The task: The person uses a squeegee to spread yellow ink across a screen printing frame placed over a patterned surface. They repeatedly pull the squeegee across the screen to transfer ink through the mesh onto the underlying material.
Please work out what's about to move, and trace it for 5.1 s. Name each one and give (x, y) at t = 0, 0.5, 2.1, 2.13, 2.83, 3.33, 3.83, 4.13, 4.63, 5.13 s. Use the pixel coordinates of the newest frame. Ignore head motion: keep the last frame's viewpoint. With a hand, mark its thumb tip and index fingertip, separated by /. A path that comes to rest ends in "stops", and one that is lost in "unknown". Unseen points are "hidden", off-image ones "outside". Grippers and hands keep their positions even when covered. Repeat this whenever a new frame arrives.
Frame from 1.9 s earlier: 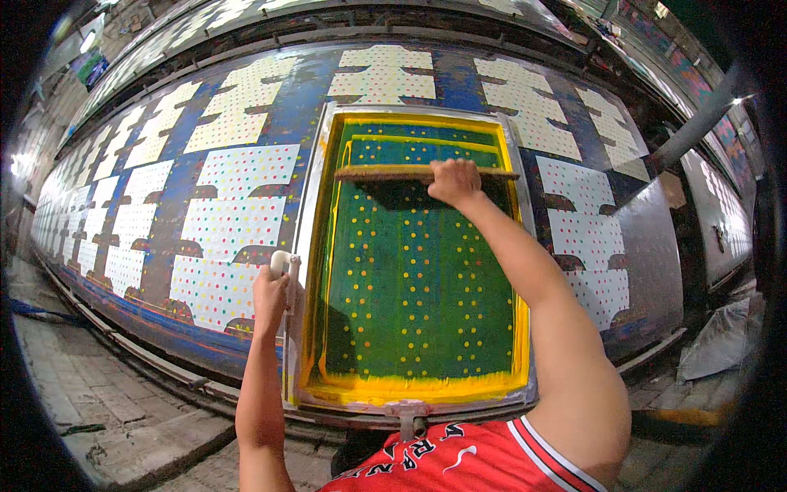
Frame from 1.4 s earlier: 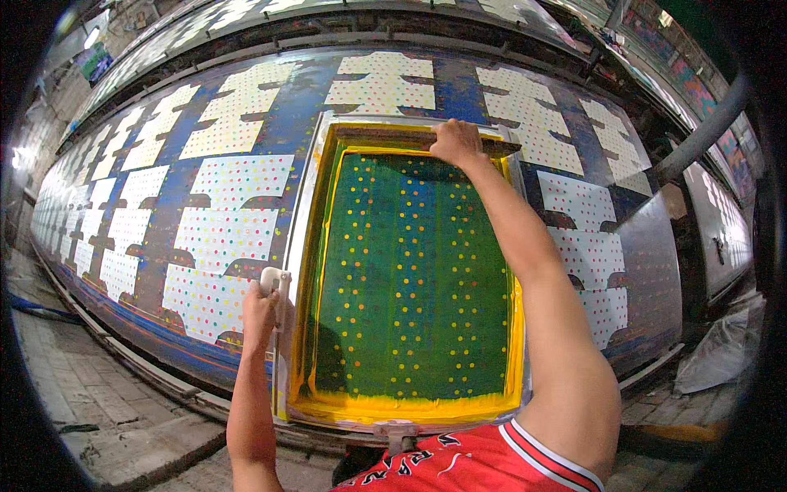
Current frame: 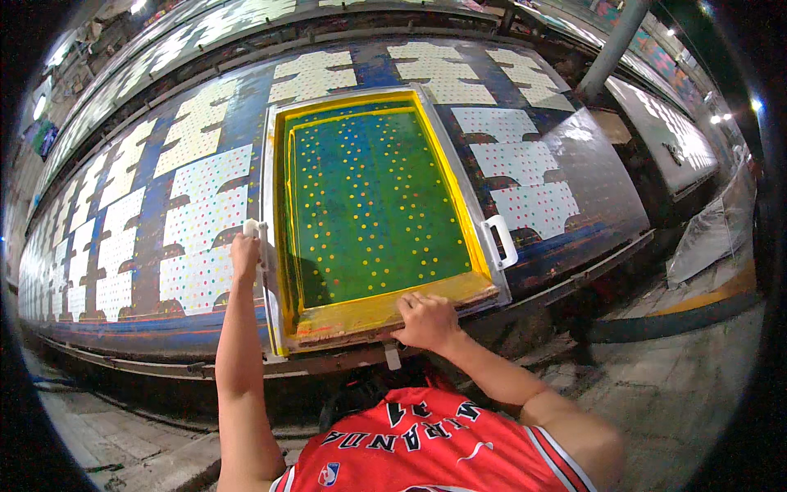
screen printing frame with green mesh: (375, 203) (376, 204) (517, 173) (518, 173) (527, 173) (528, 174) (523, 178) (519, 178) (525, 175) (530, 171)
wooden squeegee: (396, 310) (401, 315) (552, 267) (553, 267) (559, 258) (552, 260) (563, 242) (561, 261) (547, 223) (546, 226)
left hand: (256, 237)/(251, 237) (255, 237)/(254, 239) (423, 212)/(417, 211) (425, 212)/(419, 211) (428, 206)/(418, 207) (441, 205)/(429, 206) (435, 205)/(424, 205) (427, 205)/(418, 204) (439, 211)/(431, 213) (478, 221)/(494, 210)
right hand: (393, 325)/(407, 306) (475, 246)/(491, 241) (600, 205)/(600, 220) (600, 205)/(601, 220) (601, 203)/(605, 204) (585, 271)/(575, 257) (576, 245)/(571, 240) (578, 264)/(574, 257) (561, 227)/(559, 222) (563, 228)/(558, 220)

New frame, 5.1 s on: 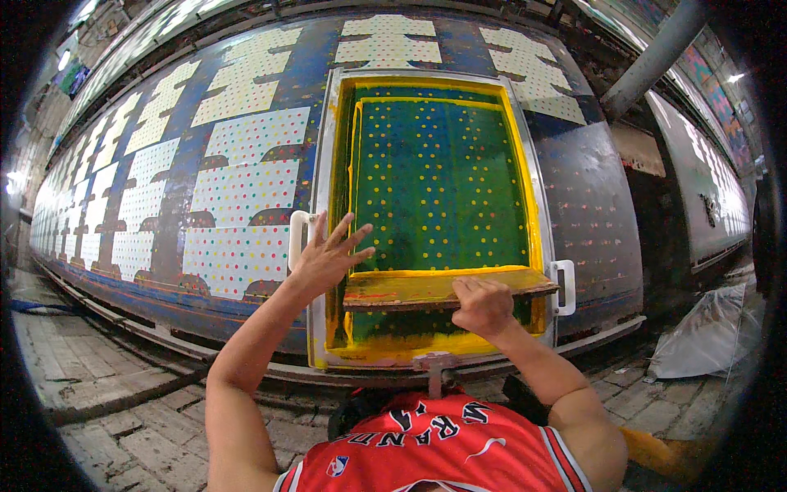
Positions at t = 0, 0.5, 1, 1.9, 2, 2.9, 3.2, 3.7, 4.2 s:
screen printing frame with green mesh: (437, 207) (437, 207) (437, 207) (437, 207) (437, 207) (432, 209) (430, 203) (428, 196) (425, 194)
wooden squeegee: (448, 289) (448, 289) (449, 287) (448, 286) (448, 287) (447, 282) (440, 212) (428, 102) (432, 88)
left hand: (342, 261)/(372, 250) (345, 253)/(374, 237) (318, 232)/(336, 199) (287, 215)/(300, 185) (289, 222)/(307, 190) (308, 230)/(302, 216) stops
right hand: (464, 303)/(461, 289) (463, 304)/(461, 288) (463, 302)/(461, 290) (465, 300)/(463, 289) (465, 300)/(463, 289) (458, 297)/(460, 285) (452, 224)/(454, 214) (435, 107)/(436, 101) (440, 91)/(438, 84)

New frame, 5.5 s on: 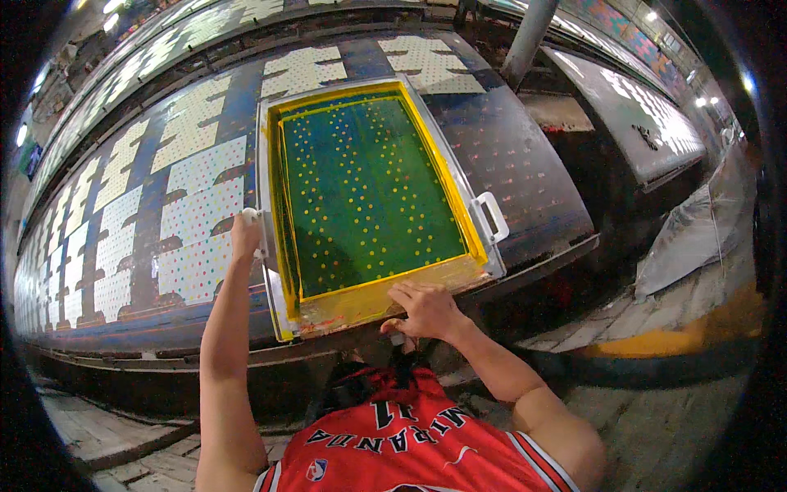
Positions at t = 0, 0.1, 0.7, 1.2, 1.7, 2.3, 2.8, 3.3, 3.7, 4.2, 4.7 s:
screen printing frame with green mesh: (366, 194) (369, 193) (368, 184) (388, 166) (500, 173) (534, 180) (535, 182) (548, 176) (579, 175) (603, 173) (620, 164)
wooden squeegee: (393, 296) (395, 297) (387, 297) (405, 289) (518, 285) (568, 281) (566, 284) (581, 268) (604, 252) (611, 235) (625, 222)
left hand: (258, 218)/(249, 213) (257, 220)/(249, 220) (248, 228)/(241, 232) (254, 200)/(245, 207) (389, 181)/(379, 182) (457, 193)/(447, 196) (459, 192)/(447, 193) (486, 179)/(474, 180) (528, 173)/(519, 170) (543, 146)/(537, 143) (553, 129)/(549, 128)
right hand: (381, 325)/(394, 289) (406, 298)/(417, 276) (485, 205)/(490, 220) (521, 204)/(528, 214) (613, 226)/(608, 235) (630, 223)/(626, 233) (632, 224)/(629, 237) (635, 220)/(631, 232) (645, 220)/(642, 230) (647, 222)/(646, 228) (659, 213)/(658, 218)

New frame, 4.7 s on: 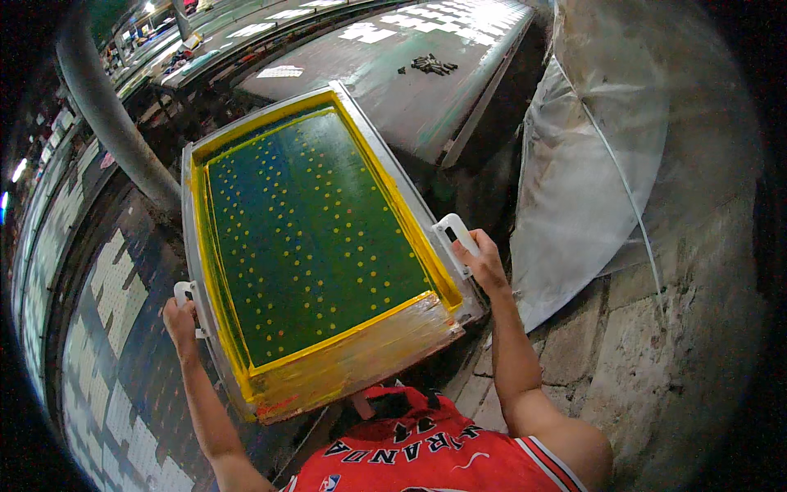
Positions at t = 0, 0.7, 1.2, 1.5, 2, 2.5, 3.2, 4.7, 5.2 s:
screen printing frame with green mesh: (310, 240) (307, 221) (309, 206) (305, 198) (301, 203) (298, 194) (310, 172) (482, 28) (556, 42)
wooden squeegee: (357, 358) (356, 341) (353, 346) (355, 343) (355, 347) (350, 343) (380, 313) (599, 128) (633, 116)
left hand: (190, 304)/(187, 305) (181, 302)/(178, 302) (175, 292)/(174, 292) (173, 290)/(173, 289) (169, 297)/(169, 297) (168, 297)/(168, 297) (159, 288)/(161, 289) (248, 89)/(243, 88) (464, 48)/(460, 47)
right hand: (453, 243)/(462, 242) (434, 225)/(445, 220) (441, 239)/(458, 227) (446, 228)/(464, 216) (443, 228)/(458, 219) (439, 220)/(455, 211) (463, 145)/(475, 144) (584, 57)/(574, 69) (617, 64)/(606, 70)

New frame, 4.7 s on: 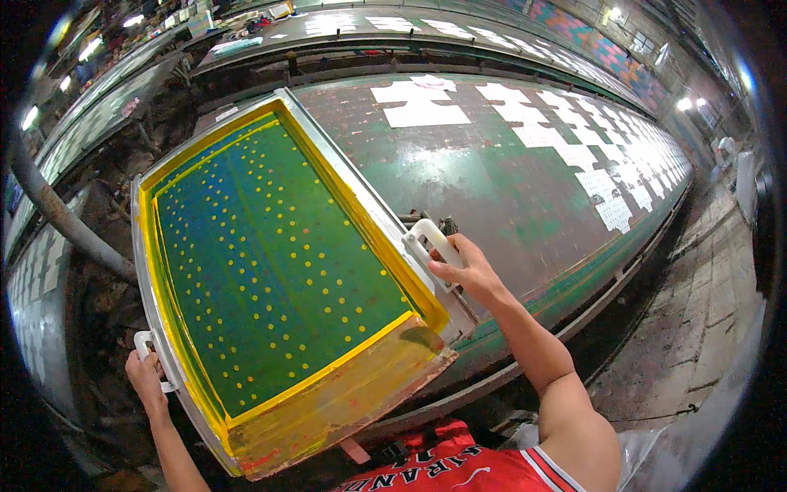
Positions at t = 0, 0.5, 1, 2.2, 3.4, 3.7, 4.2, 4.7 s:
screen printing frame with green mesh: (273, 268) (410, 223) (541, 196) (592, 179) (646, 185) (646, 183) (645, 181) (641, 187)
wooden squeegee: (342, 397) (482, 340) (587, 298) (627, 257) (674, 261) (673, 258) (669, 255) (662, 259)
left hand: (152, 355)/(150, 354) (228, 337)/(226, 337) (369, 291)/(364, 291) (494, 224)/(491, 224) (613, 222)/(607, 221) (614, 218)/(607, 217) (612, 220)/(607, 220) (609, 223)/(604, 223)
right hand: (431, 263)/(439, 250) (544, 217)/(535, 209) (618, 205)/(606, 201) (641, 191)/(629, 190) (674, 196)/(673, 206) (675, 197)/(674, 208) (675, 203)/(673, 210) (669, 209)/(667, 215)

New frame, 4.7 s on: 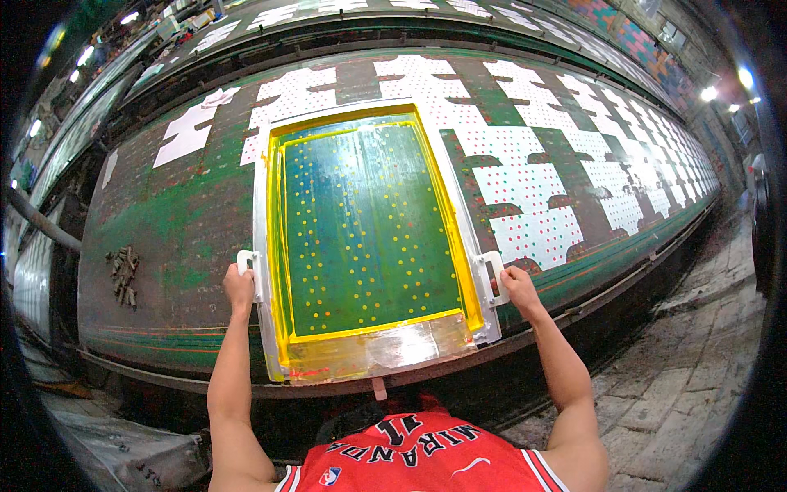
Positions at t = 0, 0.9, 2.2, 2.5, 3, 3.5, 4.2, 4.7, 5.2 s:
screen printing frame with green mesh: (366, 234) (363, 237) (351, 248) (348, 251) (344, 257) (345, 259) (337, 257) (327, 250) (328, 251)
wooden squeegee: (381, 348) (370, 352) (363, 347) (367, 355) (371, 348) (377, 380) (359, 276) (329, 159) (325, 138)
left hand: (247, 271)/(243, 268) (250, 266)/(245, 253) (245, 272)/(240, 256) (242, 277)/(240, 261) (237, 280)/(234, 265) (234, 282)/(231, 266) (231, 288)/(227, 274) (228, 293)/(223, 278) (227, 294)/(223, 281)
right hand: (499, 274)/(498, 283) (407, 369)/(391, 351) (375, 358)/(381, 348) (381, 362)/(390, 352) (380, 360)/(394, 341) (389, 389)/(393, 378) (380, 281)/(376, 271) (338, 161)/(341, 158) (333, 140)/(337, 135)

